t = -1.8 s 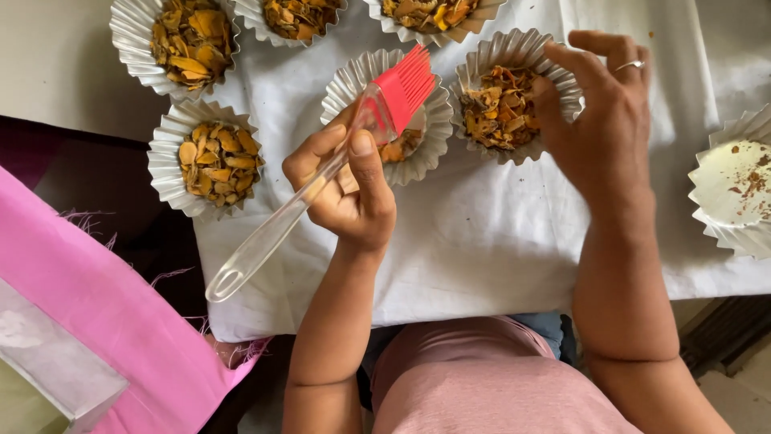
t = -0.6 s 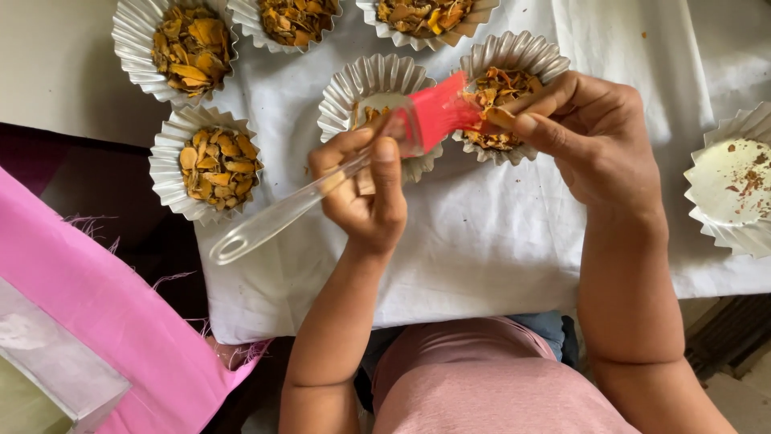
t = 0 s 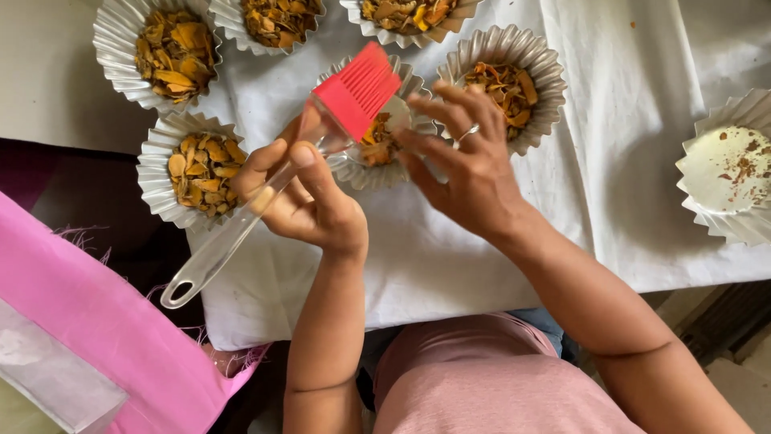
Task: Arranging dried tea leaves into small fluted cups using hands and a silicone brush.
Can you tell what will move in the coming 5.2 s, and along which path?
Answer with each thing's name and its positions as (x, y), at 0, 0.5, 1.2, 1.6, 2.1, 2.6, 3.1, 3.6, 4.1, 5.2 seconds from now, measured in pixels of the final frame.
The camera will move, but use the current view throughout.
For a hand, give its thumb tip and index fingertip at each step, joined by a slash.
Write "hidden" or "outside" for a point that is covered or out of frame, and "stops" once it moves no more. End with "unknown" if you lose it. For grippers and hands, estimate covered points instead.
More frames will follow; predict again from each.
red silicone brush with clear handle: (295, 163) (307, 158) (320, 156) (325, 155) (342, 162) (343, 174) (293, 172) (310, 171) (327, 170) (355, 168)
dried orange-brown slice: hidden hidden hidden hidden (485, 92) (466, 98) (397, 145) hidden hidden hidden
left hand: (299, 151)/(279, 152) (322, 143)/(302, 141) (341, 139)/(320, 132) (348, 139)/(327, 131) (367, 137)/(354, 135) (366, 152)/(355, 149) (302, 153)/(285, 148) (331, 152)/(311, 143) (352, 149)/(330, 140) (384, 149)/(365, 138)
right hand: (400, 150)/(399, 136) (474, 106)/(476, 76) (486, 110)/(490, 109) (491, 93)/(481, 90) (499, 98)/(490, 80) (489, 99)/(479, 84) (422, 148)/(415, 105) (476, 117)/(479, 70) (482, 119)/(485, 117) (489, 106)/(480, 95)

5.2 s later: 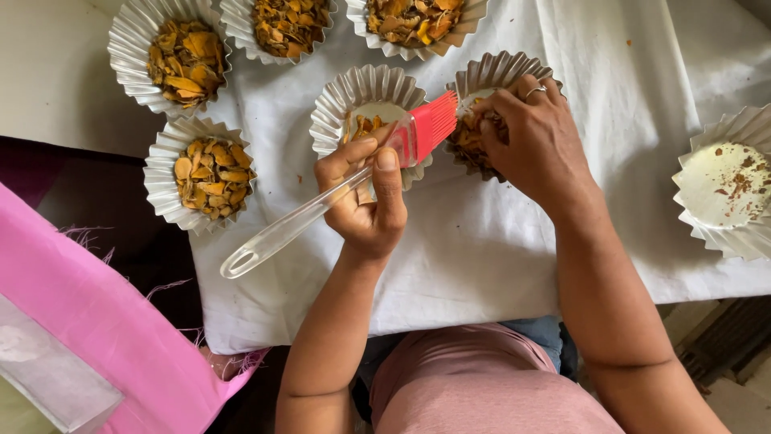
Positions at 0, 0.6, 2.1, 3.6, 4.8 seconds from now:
red silicone brush with clear handle: (359, 176) (369, 188) (287, 180) (379, 205) (341, 195)
left hand: (387, 159)/(368, 148) (396, 173)/(375, 165) (293, 156)/(280, 155) (402, 188)/(382, 181) (363, 172)/(341, 170)
right hand: (489, 120)/(481, 109) (468, 134)/(473, 119) (402, 168)/(390, 150) (469, 142)/(462, 133) (489, 138)/(495, 123)

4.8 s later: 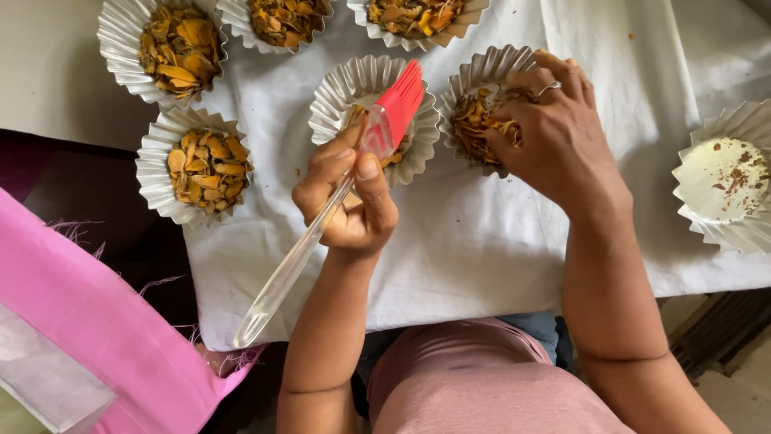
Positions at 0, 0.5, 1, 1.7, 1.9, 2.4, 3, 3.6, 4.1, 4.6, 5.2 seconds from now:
red silicone brush with clear handle: (345, 186) (353, 187) (365, 193) (329, 180) (309, 174) (326, 177) (340, 181) (350, 212) (320, 202) (339, 195) (340, 197)
dried orange-brown slice: hidden hidden (489, 116) (458, 121) hidden hidden hidden hidden hidden hidden hidden
dried orange-brown slice: hidden hidden hidden hidden hidden hidden hidden (463, 133) (432, 120) hidden hidden
left hand: (368, 162)/(345, 160) (378, 162)/(358, 158) (392, 178)/(367, 174) (356, 158)/(344, 156) (323, 149)/(308, 145) (353, 151)/(330, 147) (365, 157)/(343, 151) (375, 193)/(346, 195) (331, 187)/(304, 183) (363, 174)/(336, 170) (364, 174)/(341, 170)
right hand: (491, 131)/(497, 116) (487, 118)/(495, 120) (496, 108)/(505, 106) (459, 121)/(459, 116) (406, 154)/(399, 135) (475, 130)/(486, 108) (487, 117)/(485, 125) (476, 131)/(474, 133) (447, 128)/(448, 119) (503, 101)/(495, 85) (498, 133)/(483, 104)

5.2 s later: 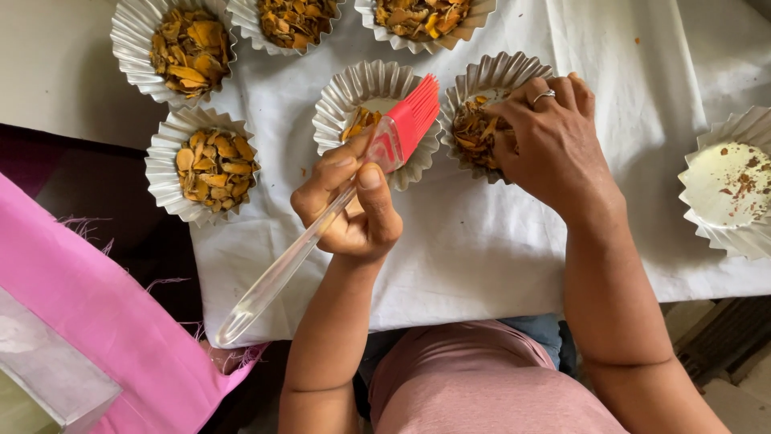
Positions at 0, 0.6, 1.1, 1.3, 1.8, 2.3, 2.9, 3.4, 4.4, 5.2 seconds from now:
red silicone brush with clear handle: (345, 195) (349, 194) (353, 191) (377, 200) (375, 186) (326, 182) (340, 179) (362, 181) (337, 201) (336, 195)
dried orange-brown slice: hidden hidden (501, 114) (500, 116) (470, 111) hidden hidden hidden hidden hidden
left hand: (369, 173)/(346, 168) (375, 169)/(350, 167) (377, 173)/(347, 169) (405, 189)/(396, 194) (409, 162)/(385, 158) (350, 159)/(331, 163) (366, 155)/(345, 157) (393, 161)/(365, 152) (356, 181)/(336, 175) (362, 172)/(340, 161)
right hand: (503, 134)/(488, 105) (506, 132)/(498, 129) (512, 105)/(513, 98) (512, 109)/(512, 102) (484, 119)/(487, 111) (497, 107)/(478, 88) (482, 128)/(473, 123) (503, 101)/(492, 98) (441, 148)/(433, 124) (494, 132)/(489, 126)

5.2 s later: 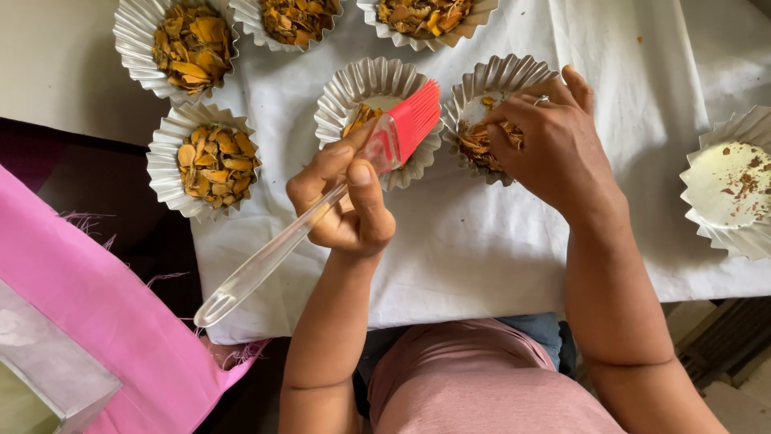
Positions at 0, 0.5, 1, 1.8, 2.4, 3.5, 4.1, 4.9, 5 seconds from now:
red silicone brush with clear handle: (336, 192) (361, 207) (324, 197) (349, 194) (352, 191) (377, 196) (342, 192) (352, 192) (351, 192)
dried orange-brown slice: hidden hidden hidden hidden (474, 136) (488, 155) (455, 128) hidden hidden
left hand: (362, 169)/(340, 158) (389, 176)/(373, 169) (343, 172)/(325, 169) (375, 165)/(354, 157) (379, 162)/(358, 152) (407, 172)/(392, 160) (368, 163)/(348, 158) (378, 165)/(367, 156) (377, 163)/(359, 158)
right hand: (494, 131)/(489, 125) (482, 135)/(507, 102) (406, 167)/(396, 133) (472, 145)/(475, 132) (492, 145)/(485, 126) (501, 145)/(499, 129) (481, 138)/(482, 108) (498, 144)/(514, 130) (499, 149)/(534, 141)

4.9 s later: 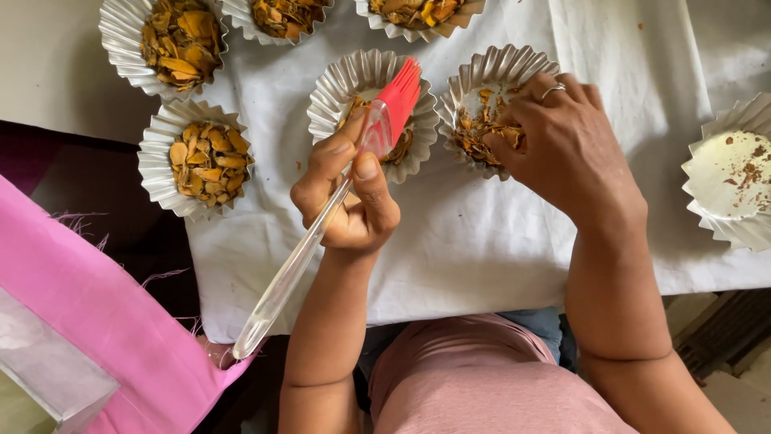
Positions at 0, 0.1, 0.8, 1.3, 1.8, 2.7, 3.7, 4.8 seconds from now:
red silicone brush with clear handle: (341, 190) (340, 191) (339, 193) (367, 201) (360, 193) (325, 192) (343, 190) (335, 206)
dried orange-brown slice: hidden hidden (482, 116) (471, 126) (458, 138) hidden hidden hidden
left hand: (367, 162)/(357, 153) (366, 161)/(348, 155) (367, 161)/(344, 152) (403, 182)/(377, 166) (390, 163)/(371, 155) (344, 167)/(322, 157) (369, 163)/(344, 152) (358, 180)/(328, 170)
right hand: (493, 138)/(510, 123) (494, 143)/(531, 134) (488, 129)/(493, 129) (480, 133)/(471, 119) (472, 148)/(467, 88) (423, 139)/(420, 79) (484, 122)/(489, 122) (412, 158)/(396, 146)

